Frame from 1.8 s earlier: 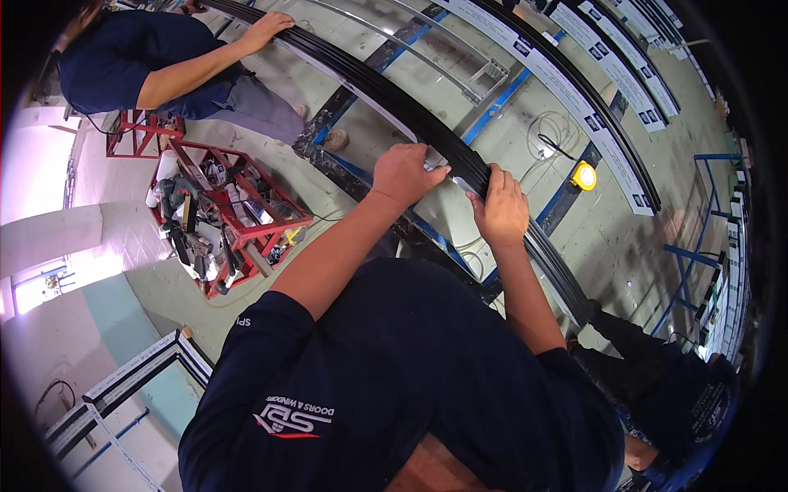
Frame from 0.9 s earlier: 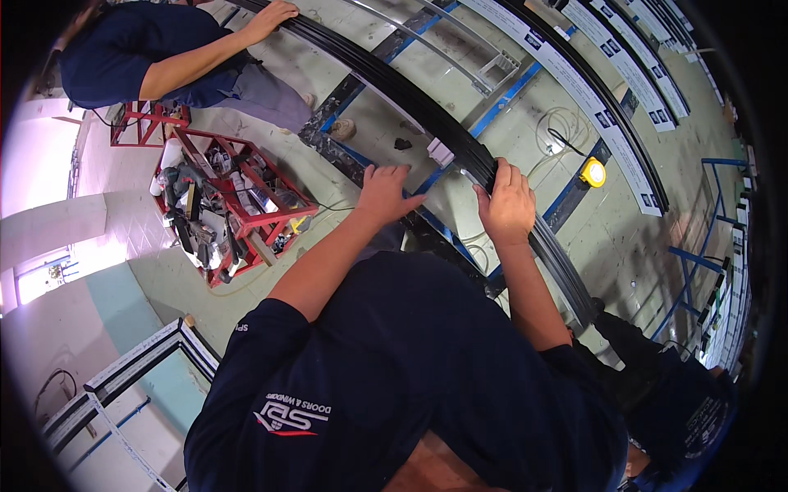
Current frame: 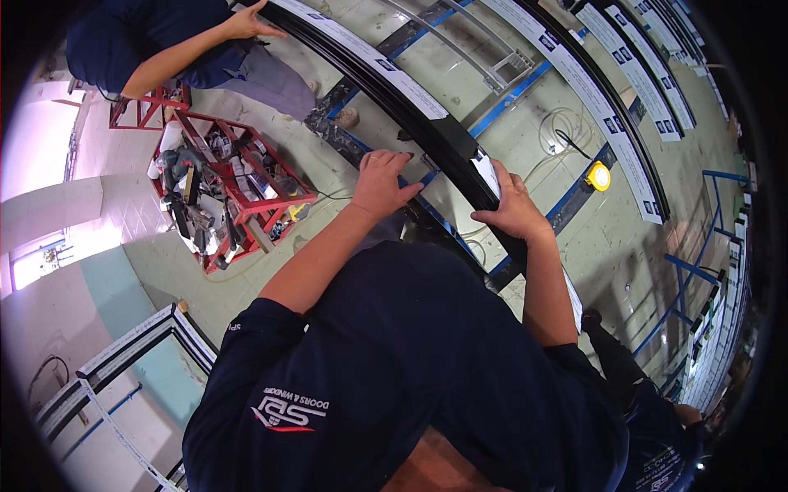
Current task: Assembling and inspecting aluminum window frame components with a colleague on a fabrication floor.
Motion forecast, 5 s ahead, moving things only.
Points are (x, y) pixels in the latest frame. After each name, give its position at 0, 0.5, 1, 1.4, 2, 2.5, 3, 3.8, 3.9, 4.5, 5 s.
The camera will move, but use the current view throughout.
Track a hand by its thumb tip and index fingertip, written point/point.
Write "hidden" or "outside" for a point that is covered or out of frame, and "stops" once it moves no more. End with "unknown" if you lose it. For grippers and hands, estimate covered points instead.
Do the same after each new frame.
long black aluminum profile with white film: (433, 124) (428, 129) (431, 123) (431, 124) (431, 120) (425, 114) (425, 114) (426, 96) (431, 94) (408, 123) (408, 123)
left hand: (419, 187)/(409, 157) (395, 182)/(389, 161) (386, 181)/(381, 164) (390, 186)/(386, 170) (388, 184)/(385, 166) (386, 183)/(382, 166) (394, 189)/(391, 169) (314, 283)/(304, 277) (316, 301)/(307, 297) (277, 303)/(271, 298) (276, 312)/(272, 306)
right hand: (475, 219)/(496, 163) (475, 225)/(493, 168) (484, 214)/(499, 160) (481, 212)/(500, 164) (460, 194)/(499, 148) (458, 186)/(497, 144) (466, 194)/(506, 153) (469, 184)/(508, 144) (472, 183)/(510, 143) (352, 243)/(347, 216) (367, 298)/(377, 279)

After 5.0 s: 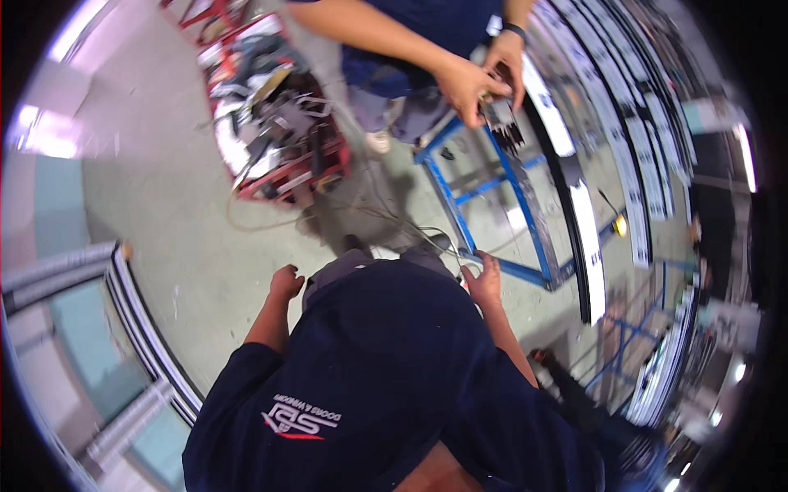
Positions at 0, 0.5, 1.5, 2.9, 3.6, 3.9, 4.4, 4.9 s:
left hand: (304, 277)/(297, 269) (330, 231)/(326, 220) (342, 233)/(338, 222) (342, 238)/(340, 226) stops
right hand: (464, 270)/(478, 254) (463, 322)/(473, 319) (463, 311)/(470, 309) unknown

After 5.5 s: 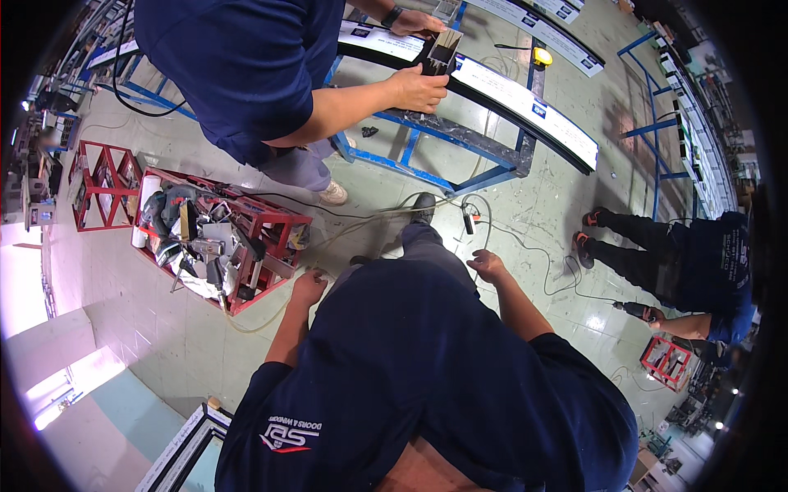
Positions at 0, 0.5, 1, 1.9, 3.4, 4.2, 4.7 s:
small gray metal piece: hidden hidden hidden hidden hidden (473, 209) (512, 93)
left hand: (327, 282)/(320, 273) (327, 281)/(321, 273) (328, 281)/(322, 272) (330, 279)/(323, 272) (332, 296)/(328, 291) (332, 293)/(324, 287) (379, 237)/(371, 238)

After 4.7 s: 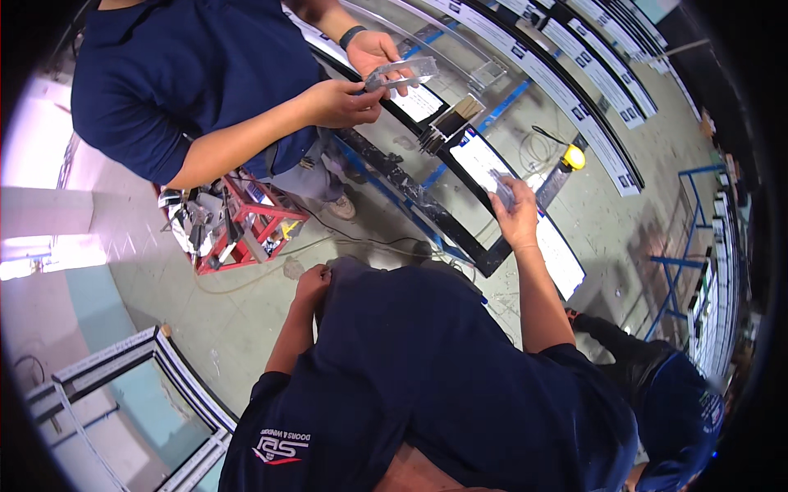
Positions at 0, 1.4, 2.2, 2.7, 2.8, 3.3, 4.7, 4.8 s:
long black aluminum profile with white film: (421, 108) (420, 109) (414, 94) (415, 104) (413, 102) (400, 95) (400, 107) (404, 106)
small gray metal piece: (502, 191) (508, 186) (574, 287) (571, 284) (571, 284) (567, 281) (564, 261) (565, 261)
left hand: (331, 272)/(327, 269) (363, 260)/(359, 254) (424, 194)/(418, 184) (394, 158)/(386, 156) (394, 157)/(386, 155) (403, 155)/(399, 142) (556, 264)/(558, 263) (542, 262)/(544, 258)
right hand: (489, 198)/(503, 179) (482, 202)/(515, 166) (581, 264)/(594, 270) (577, 268)/(561, 270) (577, 266)/(562, 268) (577, 258)/(592, 258) (555, 242)/(558, 248) (554, 243)/(559, 250)

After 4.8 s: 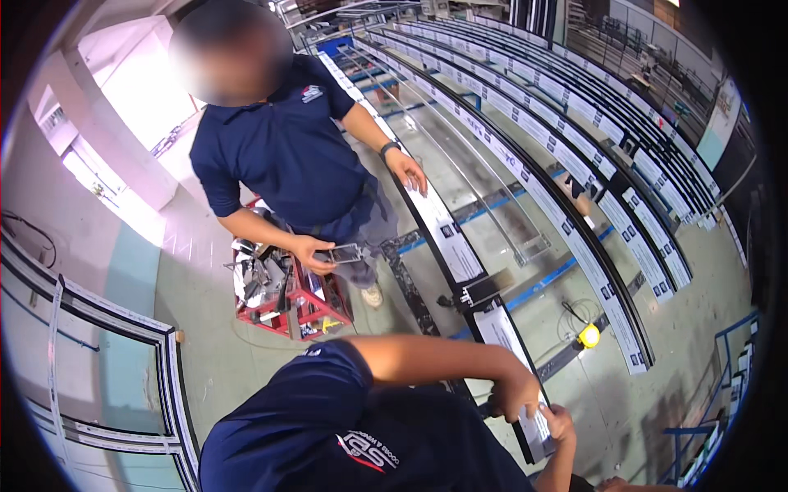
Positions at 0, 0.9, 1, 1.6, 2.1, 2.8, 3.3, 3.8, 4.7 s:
long black aluminum profile with white film: (458, 258) (470, 259) (468, 266) (466, 258) (466, 258) (468, 259) (470, 269) (469, 265) (468, 260)
left hand: (507, 415)/(514, 413) (434, 378)/(430, 373) (434, 377)/(431, 372) (466, 344)/(467, 345) (495, 350)/(491, 348) stops
right hand: (542, 409)/(546, 416) (540, 414)/(546, 417) (541, 414)/(549, 418) (568, 445)/(569, 450) (568, 439)/(550, 429) stops

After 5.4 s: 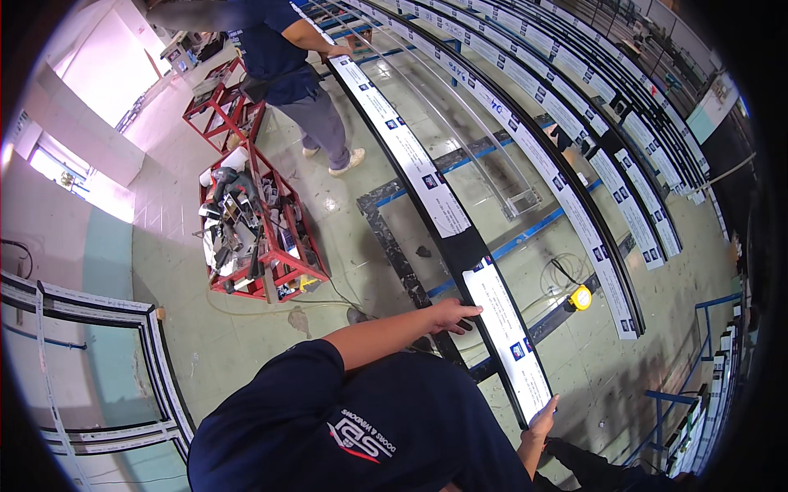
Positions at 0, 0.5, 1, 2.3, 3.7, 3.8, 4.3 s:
long black aluminum profile with white film: (446, 215) (450, 211) (423, 216) (160, 365) (95, 181) (97, 171) (121, 112)
left hand: (483, 309)/(478, 311) (487, 313)/(488, 315) (437, 379)/(456, 363) (172, 419)/(182, 415) (86, 215)/(88, 199) (87, 201)/(91, 186) (107, 137)/(113, 127)
right hand: (558, 397)/(541, 393) (564, 410)/(546, 407) outside/(505, 477) (215, 467)/(221, 458) (88, 203)/(90, 199) (88, 191)/(90, 186) (109, 126)/(113, 124)

